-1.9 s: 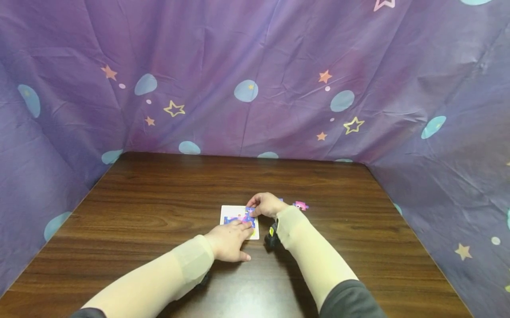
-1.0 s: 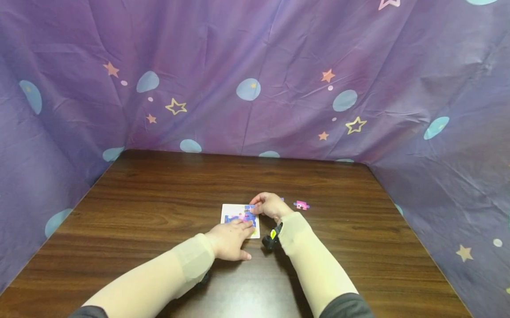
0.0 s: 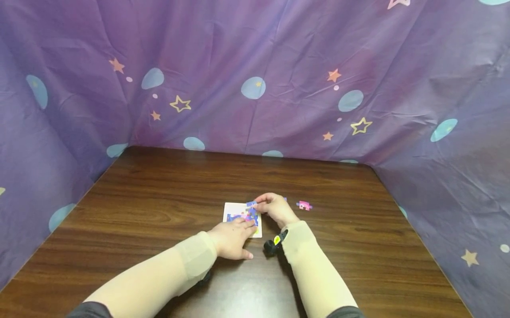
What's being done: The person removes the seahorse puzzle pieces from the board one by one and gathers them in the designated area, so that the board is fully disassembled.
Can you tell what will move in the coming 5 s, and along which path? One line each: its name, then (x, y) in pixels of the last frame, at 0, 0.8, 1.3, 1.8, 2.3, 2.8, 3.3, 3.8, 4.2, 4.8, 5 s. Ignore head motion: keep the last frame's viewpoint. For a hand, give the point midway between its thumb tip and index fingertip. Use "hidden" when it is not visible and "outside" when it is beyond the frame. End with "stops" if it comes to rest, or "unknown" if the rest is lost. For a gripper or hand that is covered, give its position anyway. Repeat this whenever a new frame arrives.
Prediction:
blue corner puzzle piece: (252, 206) (311, 203) (323, 208) stops
right hand: (262, 204) (319, 200) (331, 206) (332, 209) (325, 204) (268, 211) (262, 214) (262, 214) (262, 214) (243, 217) (241, 218)

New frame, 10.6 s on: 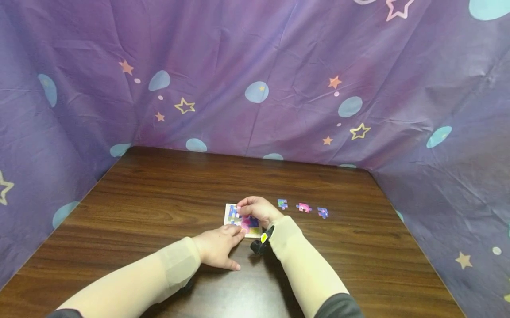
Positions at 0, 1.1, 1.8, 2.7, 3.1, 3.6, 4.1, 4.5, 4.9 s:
blue and white puzzle piece: (234, 212) (282, 214) (286, 221) hidden hidden hidden hidden hidden hidden
right hand: (245, 208) (290, 212) (296, 219) (259, 212) (252, 215) stops

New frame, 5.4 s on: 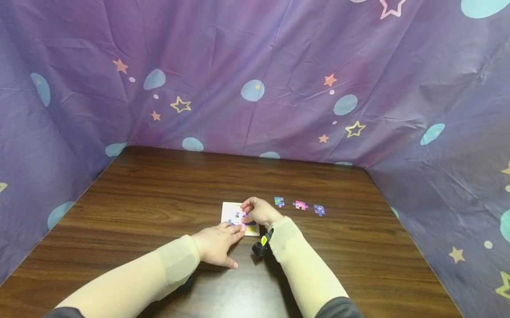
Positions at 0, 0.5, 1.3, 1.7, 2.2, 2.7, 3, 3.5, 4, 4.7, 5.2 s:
pink and white puzzle piece: (241, 216) (238, 214) (239, 210) (241, 208) (250, 202) (280, 207) (298, 214) (303, 221) stops
right hand: (249, 214) (247, 213) (249, 208) (250, 205) (259, 200) (288, 204) (305, 212) (312, 219) (310, 218) (270, 211) (259, 213)

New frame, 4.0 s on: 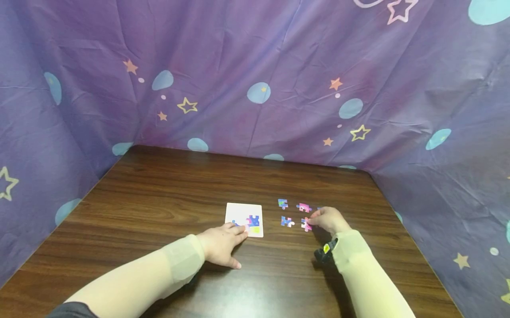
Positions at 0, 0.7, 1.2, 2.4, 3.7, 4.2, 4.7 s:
right hand: (314, 221) (274, 212) (263, 214) (258, 215) stops

